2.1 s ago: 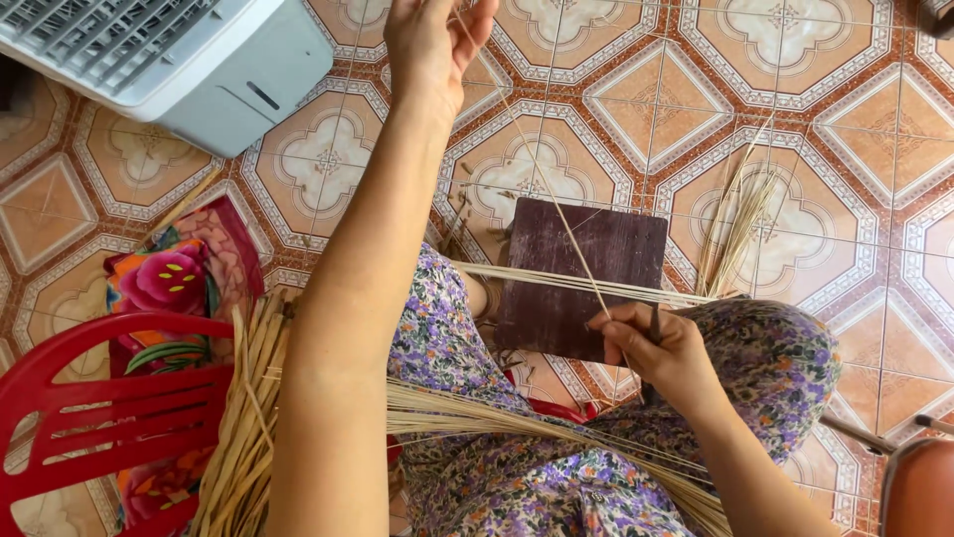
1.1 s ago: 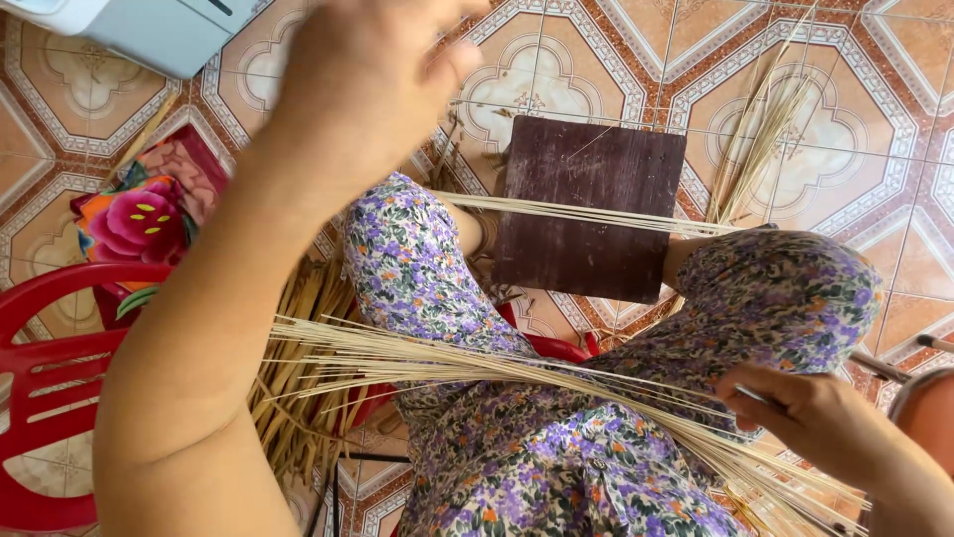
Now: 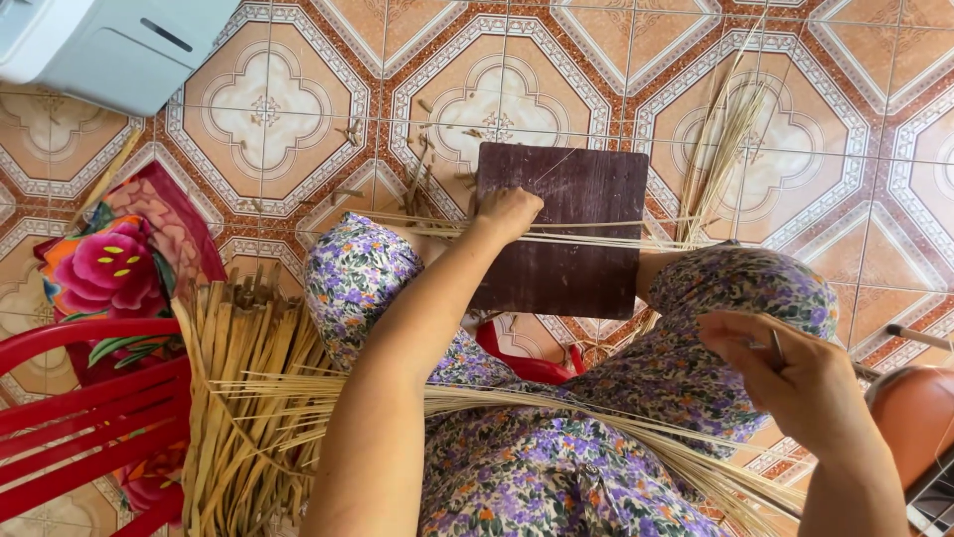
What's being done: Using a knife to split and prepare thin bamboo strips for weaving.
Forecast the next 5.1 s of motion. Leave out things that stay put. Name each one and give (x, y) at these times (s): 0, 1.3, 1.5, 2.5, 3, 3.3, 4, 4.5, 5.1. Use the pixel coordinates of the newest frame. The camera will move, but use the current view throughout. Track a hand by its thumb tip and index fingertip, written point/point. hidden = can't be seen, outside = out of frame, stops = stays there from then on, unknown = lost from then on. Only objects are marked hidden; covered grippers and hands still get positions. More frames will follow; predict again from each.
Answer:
black-handled knife: (777, 348) (633, 338) (621, 279) (729, 213) (724, 187) (630, 199) (625, 207) (609, 206) (581, 231)
long flat bamboo strip: (544, 225) (446, 76) (426, 48) (374, 81) (298, 55) (573, 146) (537, 148) (531, 124) (560, 135)
left hand: (523, 207)/(529, 215) outside outside (260, 51)/(271, 41) (318, 72)/(332, 64) (560, 163)/(570, 147) (541, 157)/(544, 147) (526, 141)/(530, 109) (554, 163)/(560, 121)
right hand: (727, 349)/(714, 320) (600, 320)/(584, 307) (583, 273)/(575, 250) (692, 163)/(666, 166) (725, 124)/(716, 101) (598, 160)/(587, 129) (641, 133)/(611, 123) (644, 158)/(581, 132) (587, 191)/(581, 136)

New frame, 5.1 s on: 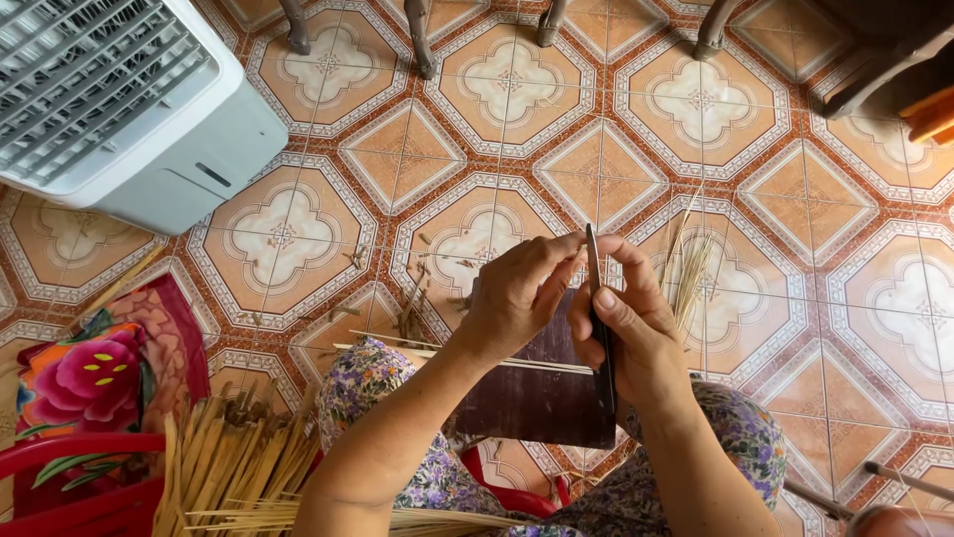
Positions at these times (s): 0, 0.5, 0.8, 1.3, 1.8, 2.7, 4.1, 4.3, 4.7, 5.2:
long flat bamboo strip: (581, 243) (578, 245) (578, 246) (576, 245) (583, 251) (569, 254) (518, 178) (496, 156) (444, 158) (410, 173)
left hand: (574, 264)/(583, 234) (573, 265)/(582, 232) (575, 269)/(583, 233) (572, 267)/(586, 234) (569, 253)/(561, 220) (583, 265)/(581, 216) (562, 246)/(563, 210) (548, 221)/(555, 217) (495, 191)/(508, 195) (411, 167)/(430, 168)
right hand: (605, 289)/(597, 244) (601, 291)/(596, 246) (597, 292)/(594, 249) (598, 286)/(594, 248) (619, 274)/(616, 239) (594, 275)/(589, 246) (564, 255)/(560, 239) (567, 256)/(558, 239) (569, 255)/(561, 240) (577, 255)/(573, 238)

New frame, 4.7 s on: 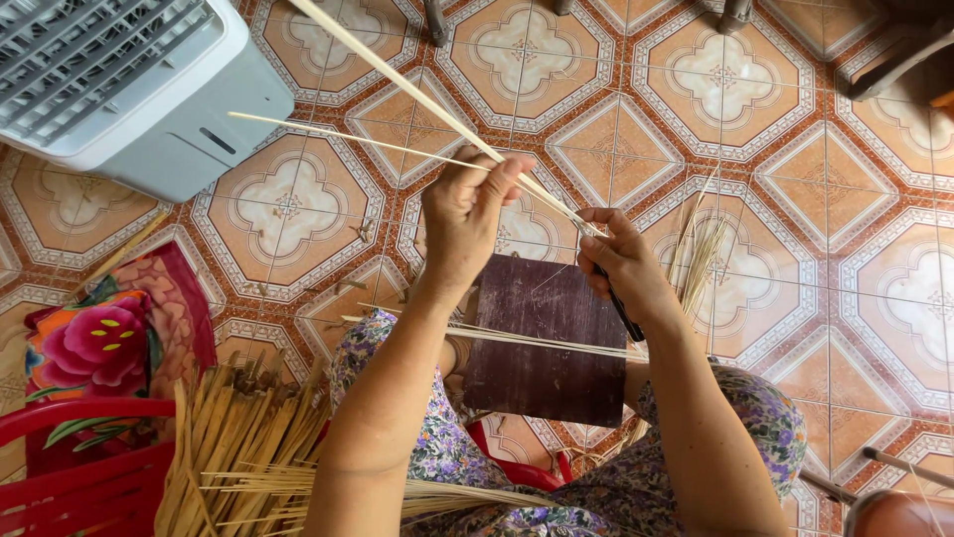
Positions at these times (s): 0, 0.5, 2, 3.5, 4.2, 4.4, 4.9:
black-handled knife: (613, 291) (619, 292) (661, 277) outside outside (844, 268) (660, 251)
long flat bamboo strip: (462, 131) (427, 146) (305, 132) outside outside (889, 197) (644, 186)
left hand: (516, 166)/(529, 171) (430, 138)/(450, 140) (237, 125)/(260, 114) (575, 156)/(656, 125) outside/(677, 531) (653, 535)/(662, 526) (594, 258)/(593, 206)
right hand: (587, 237)/(579, 222) (593, 238)/(590, 220) (664, 237)/(666, 227) outside outside (825, 224)/(815, 222) (622, 249)/(616, 239)

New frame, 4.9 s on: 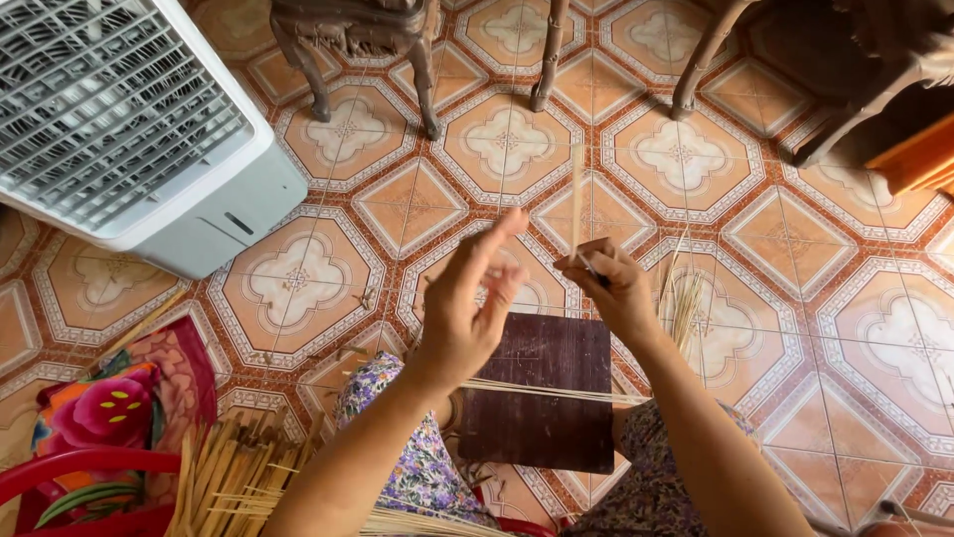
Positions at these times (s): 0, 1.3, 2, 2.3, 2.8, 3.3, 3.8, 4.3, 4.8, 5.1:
black-handled knife: (596, 274) (580, 295) (577, 297) (575, 297) (572, 293) (581, 288) (572, 291) (572, 307) stops
long flat bamboo strip: (577, 224) (566, 235) (563, 238) (560, 240) (559, 241) (566, 238) (557, 244) (559, 238) (509, 234) (480, 241)
left hand: (527, 268)/(522, 230) (558, 256)/(563, 226) (554, 258)/(562, 226) (550, 261)/(563, 228) (551, 260)/(560, 233) (558, 265)/(567, 239) (554, 254)/(556, 237) (560, 241)/(565, 224) (499, 218)/(502, 214) (534, 246)/(536, 205)
right hand: (566, 276)/(560, 267) (581, 270)/(578, 235) (580, 271)/(577, 240) (577, 271)/(573, 243) (576, 267)/(572, 240) (588, 257)/(583, 230) (572, 260)/(569, 239) (560, 261)/(553, 240) (542, 262)/(537, 252) (541, 258)/(541, 248)

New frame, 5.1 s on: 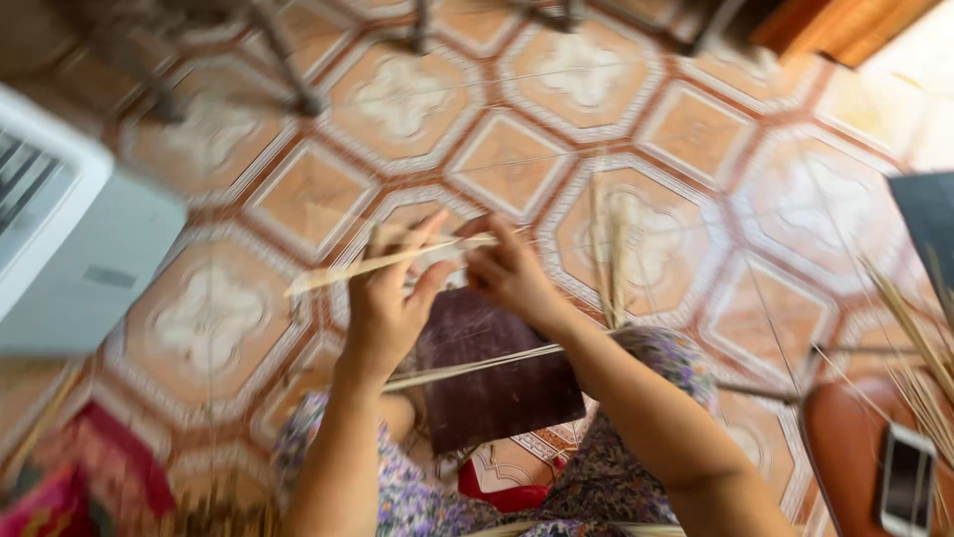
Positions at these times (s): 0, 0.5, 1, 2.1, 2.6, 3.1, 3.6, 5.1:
black-handled knife: (517, 307) (529, 306) (541, 304) (506, 301) (514, 305) (516, 304) (525, 302) (644, 215)
long flat bamboo strip: (391, 260) (389, 250) (311, 233) (383, 184) (320, 188) (300, 191) (280, 192) (627, 51)
left hand: (451, 257)/(440, 209) (445, 235)/(455, 228) (378, 238)/(393, 231) (397, 203)/(411, 204) (305, 187)/(326, 189) (275, 190)/(301, 187) (250, 194)/(272, 186) (194, 138)/(212, 112)
right hand: (469, 253)/(466, 241) (468, 248)/(466, 232) (486, 239)/(484, 232) (465, 266)/(465, 268) (466, 274)/(466, 275) (471, 273)/(471, 271) (479, 272)/(479, 269) (634, 162)/(631, 171)

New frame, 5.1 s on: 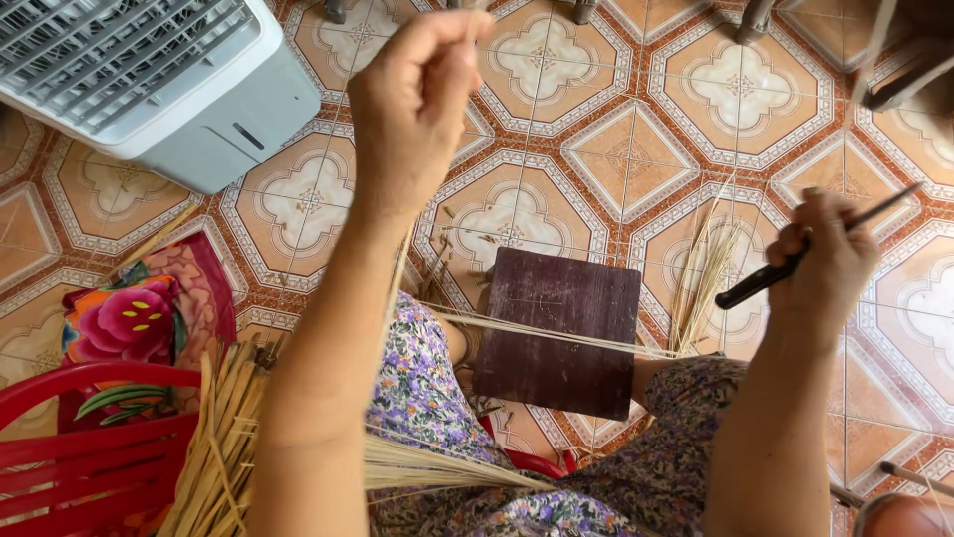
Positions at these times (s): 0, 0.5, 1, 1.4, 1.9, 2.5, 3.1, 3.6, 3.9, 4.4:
black-handled knife: (805, 254) (832, 291) (861, 331) (684, 226) (671, 265) (644, 279) (642, 278) (636, 281) stops
long flat bamboo strip: (868, 75) (794, 125) (726, 173) (674, 208) (643, 200) (634, 208) (630, 211) stops
thin split bamboo strip: (402, 254) (541, 404) (541, 447) hidden hidden hidden hidden hidden hidden hidden
left hand: (450, 30)/(471, 11) (561, 431)/(552, 414) (592, 466)/(595, 469) (612, 235)/(639, 194) (631, 211)/(647, 182) (624, 225)/(635, 205) (617, 231)/(641, 197) (626, 235)/(640, 192) (625, 233)/(642, 193) (633, 236)/(644, 195)

